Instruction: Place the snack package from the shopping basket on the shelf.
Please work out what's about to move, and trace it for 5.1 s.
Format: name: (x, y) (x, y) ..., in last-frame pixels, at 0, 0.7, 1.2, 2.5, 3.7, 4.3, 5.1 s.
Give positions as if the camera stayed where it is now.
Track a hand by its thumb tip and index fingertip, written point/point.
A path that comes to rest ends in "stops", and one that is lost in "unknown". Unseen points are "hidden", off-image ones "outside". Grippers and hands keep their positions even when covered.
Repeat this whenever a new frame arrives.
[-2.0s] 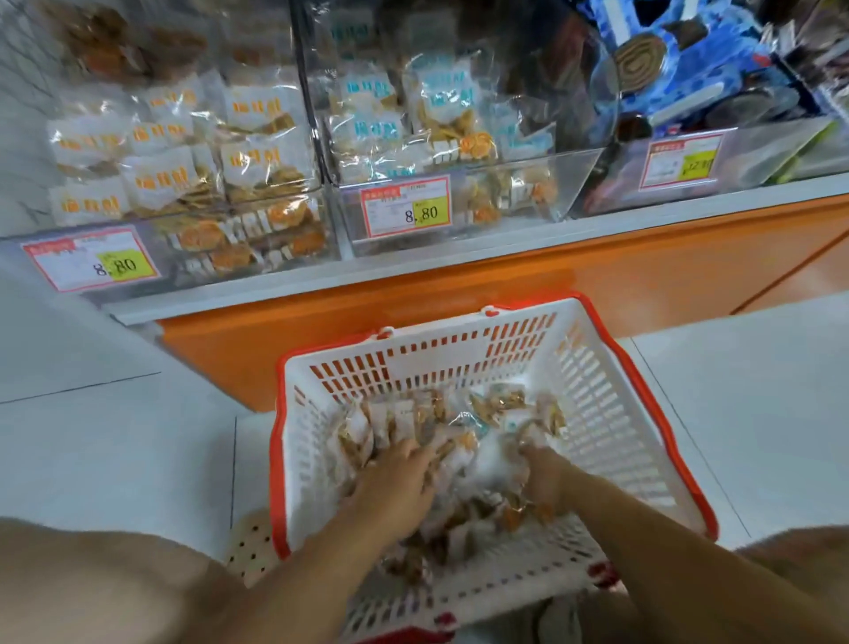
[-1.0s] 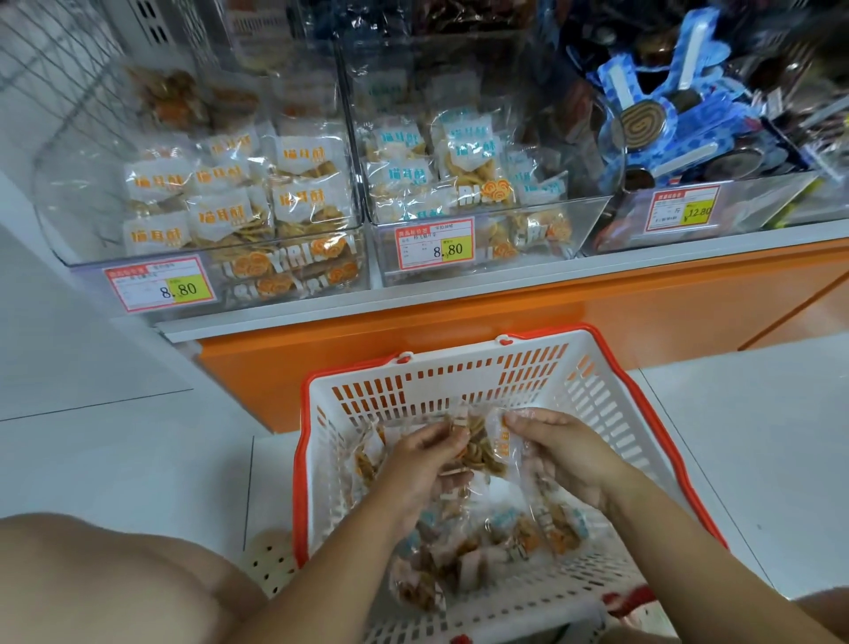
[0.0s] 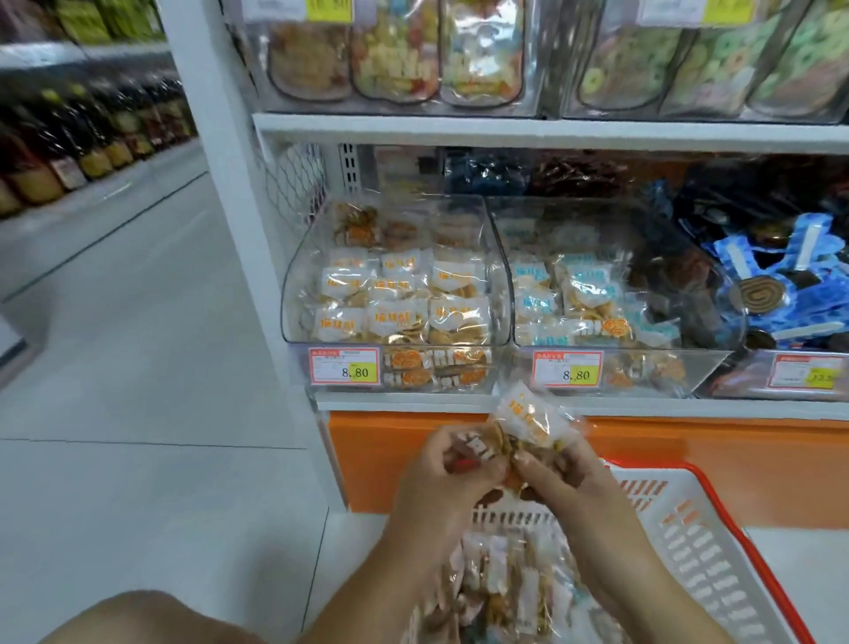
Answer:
orange-label clear snack packet: (521, 436) (349, 231) (352, 242) stops
orange-label clear snack packet: hidden hidden hidden (534, 589) (560, 576) (569, 559) (630, 295)
left hand: (506, 456)/(494, 428) (292, 299)/(219, 234) (287, 313)/(244, 248) (506, 591)/(497, 579) (544, 559)/(544, 556) (557, 549)/(555, 541) (523, 328)/(489, 260)
right hand: (514, 456)/(517, 438) (347, 235)/(348, 202) (369, 227)/(370, 198) (543, 597)/(558, 590) (608, 544)/(584, 540) (594, 546)/(577, 530) (632, 304)/(636, 281)

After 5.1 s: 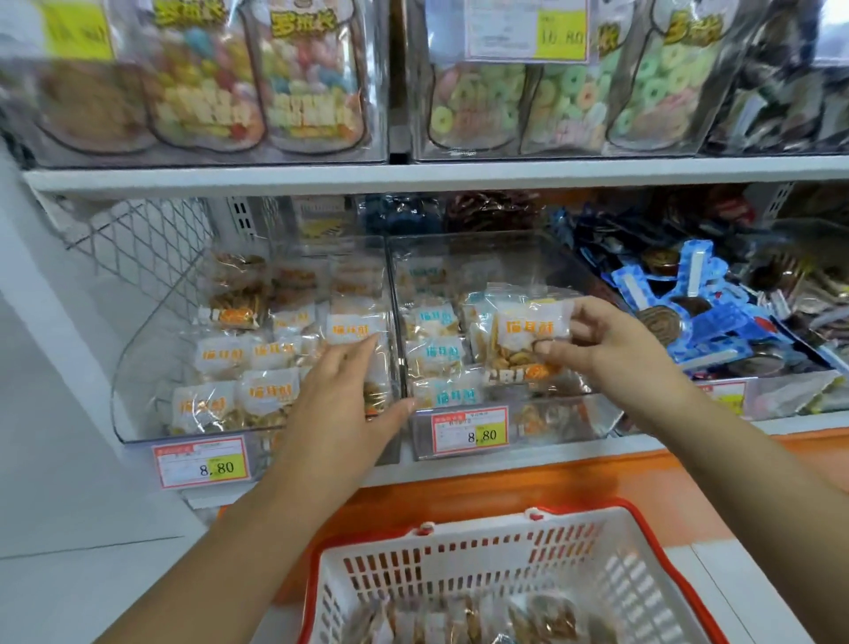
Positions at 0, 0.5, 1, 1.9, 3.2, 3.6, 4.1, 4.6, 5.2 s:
orange-label clear snack packet: (528, 341) (265, 300) (209, 335) (215, 340) stops
teal-label clear snack packet: hidden hidden hidden hidden outside outside (515, 600) (557, 332) (525, 384)
left hand: (415, 392)/(373, 316) (200, 431)/(146, 357) (170, 449)/(94, 365) outside (472, 614)/(476, 607) (481, 618)/(483, 610) (513, 597)/(508, 559) (433, 389)/(390, 312) (425, 401)/(386, 324)
right hand: (533, 351)/(535, 324) (275, 304)/(296, 292) (208, 333)/(244, 292) outside outside outside (521, 614)/(516, 594) (549, 346)/(571, 328) (515, 367)/(530, 353)

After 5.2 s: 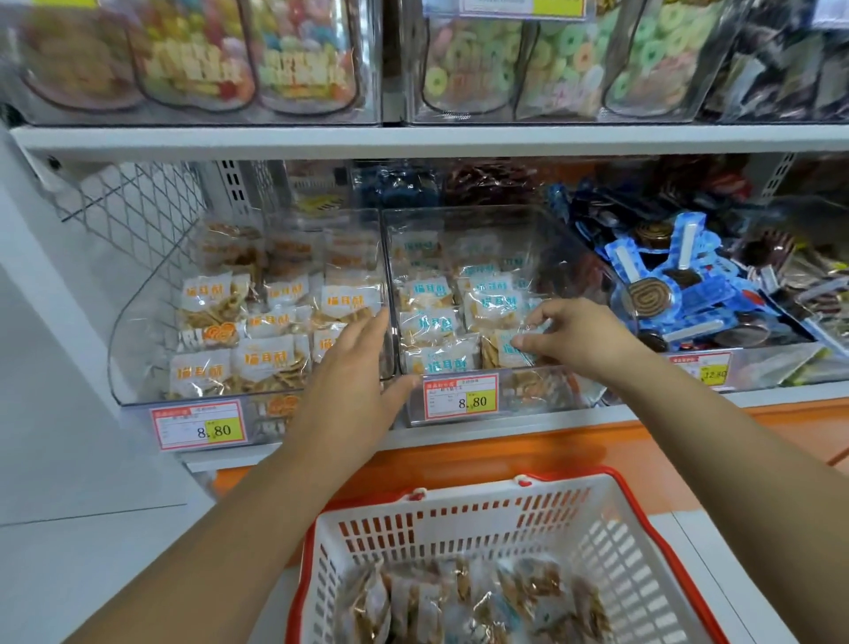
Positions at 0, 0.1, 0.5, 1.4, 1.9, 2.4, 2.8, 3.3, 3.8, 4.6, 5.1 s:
teal-label clear snack packet: hidden hidden hidden (480, 616) (488, 616) (498, 594) (497, 602) (581, 310) (522, 238) (506, 252) (517, 257)
left hand: (418, 369)/(381, 294) (414, 364)/(382, 294) (464, 597)/(471, 548) (452, 573)/(463, 600) (473, 608)/(473, 583) (479, 608)/(482, 595) (473, 609)/(477, 585) (438, 344)/(436, 287) (404, 325)/(383, 258) (409, 328)/(397, 269) (475, 490)/(494, 461)
right hand: (509, 339)/(523, 326) (525, 310)/(539, 291) (551, 531)/(546, 541) (516, 599)/(506, 595) (522, 587)/(520, 567) (531, 621)/(527, 601) (526, 621)/(508, 593) (592, 316)/(606, 306) (535, 240)/(548, 228) (529, 258)/(512, 230) (602, 418)/(590, 403)

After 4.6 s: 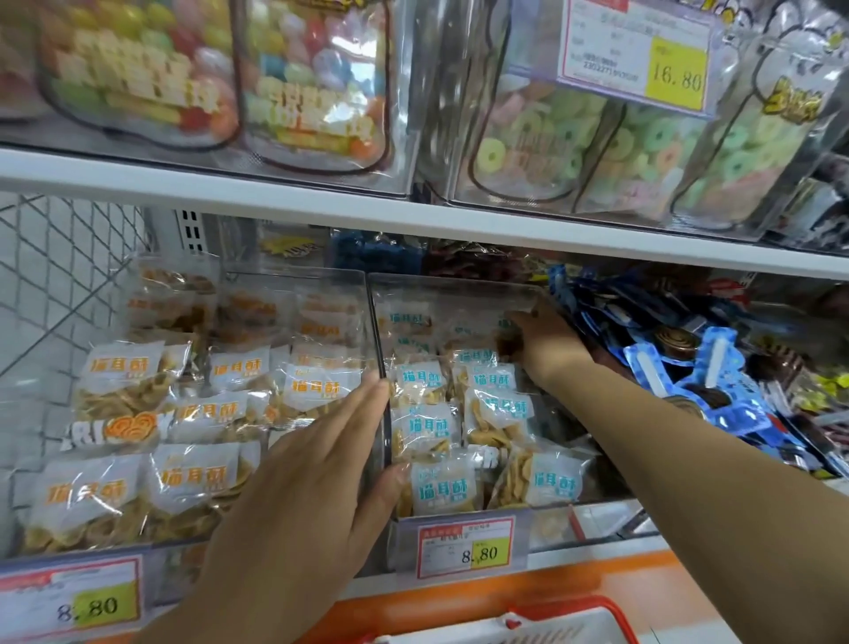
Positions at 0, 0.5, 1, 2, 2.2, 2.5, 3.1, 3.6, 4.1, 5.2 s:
teal-label clear snack packet: (501, 332) (518, 344) (518, 344) (518, 344) (518, 344) (518, 344) (518, 344) hidden hidden hidden
teal-label clear snack packet: hidden hidden outside outside outside outside (632, 545) (546, 353) (525, 357) (542, 372)
left hand: (413, 465)/(397, 371) outside/(503, 643) outside outside outside outside (533, 589)/(522, 532) (405, 449)/(372, 360) (404, 455)/(380, 362) outside
right hand: (526, 341)/(507, 308) (646, 590)/(635, 573) outside outside outside outside (650, 542)/(679, 502) (554, 358)/(552, 339) (552, 376)/(531, 335) outside

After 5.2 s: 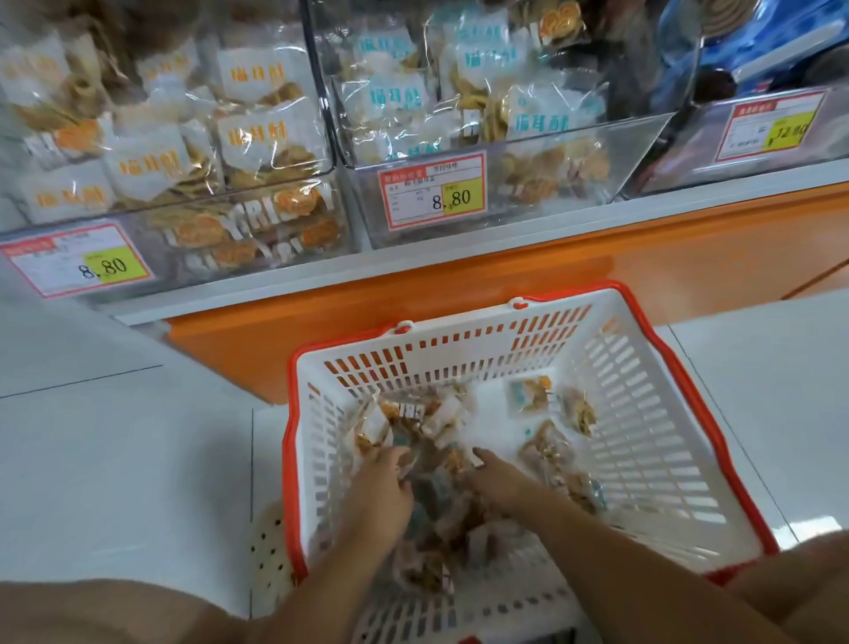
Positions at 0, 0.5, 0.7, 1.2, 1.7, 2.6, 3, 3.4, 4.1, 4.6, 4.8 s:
teal-label clear snack packet: (444, 465) (435, 442) (459, 408) (495, 426) (471, 420) (480, 442) (495, 377) outside (558, 24) (562, 35) (562, 35)
left hand: (407, 477)/(410, 443) (431, 447)/(403, 418) (442, 422)/(438, 412) (480, 441)/(474, 408) (428, 412)/(434, 404) (472, 442)/(468, 418) (481, 354)/(487, 339) (359, 63)/outside (337, 70)/outside (331, 131)/(313, 69) (452, 356)/(456, 317)
right hand: (460, 473)/(473, 448) (459, 447)/(466, 449) (482, 428)/(479, 419) (503, 419)/(491, 397) (498, 434)/(502, 420) (494, 422)/(486, 418) (506, 372)/(534, 338) outside outside (629, 47)/outside (559, 329)/(542, 323)

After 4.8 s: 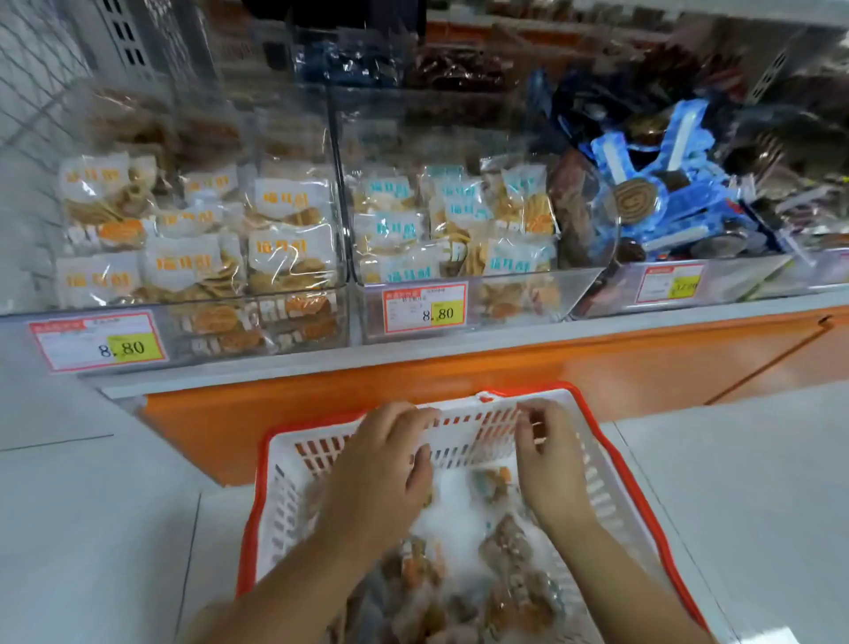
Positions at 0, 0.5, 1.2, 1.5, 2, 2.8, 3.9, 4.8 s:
teal-label clear snack packet: (492, 483) (476, 484) (447, 487) (440, 510) (446, 517) (553, 162) (535, 212) (535, 212)
teal-label clear snack packet: hidden hidden hidden hidden hidden hidden (529, 596) (457, 524)
left hand: (426, 448)/(432, 411) (407, 540)/(404, 508) (443, 493)/(430, 477) (431, 510)/(428, 486) (440, 505)/(428, 478) (353, 236)/(320, 164) (418, 552)/(432, 512) (447, 540)/(444, 525)
right hand: (519, 427)/(506, 421) (473, 494)/(491, 463) (422, 509)/(459, 483) (455, 503)/(463, 481) (464, 513)/(470, 470) (556, 189)/(558, 137) (528, 572)/(517, 547) (470, 496)/(462, 500)

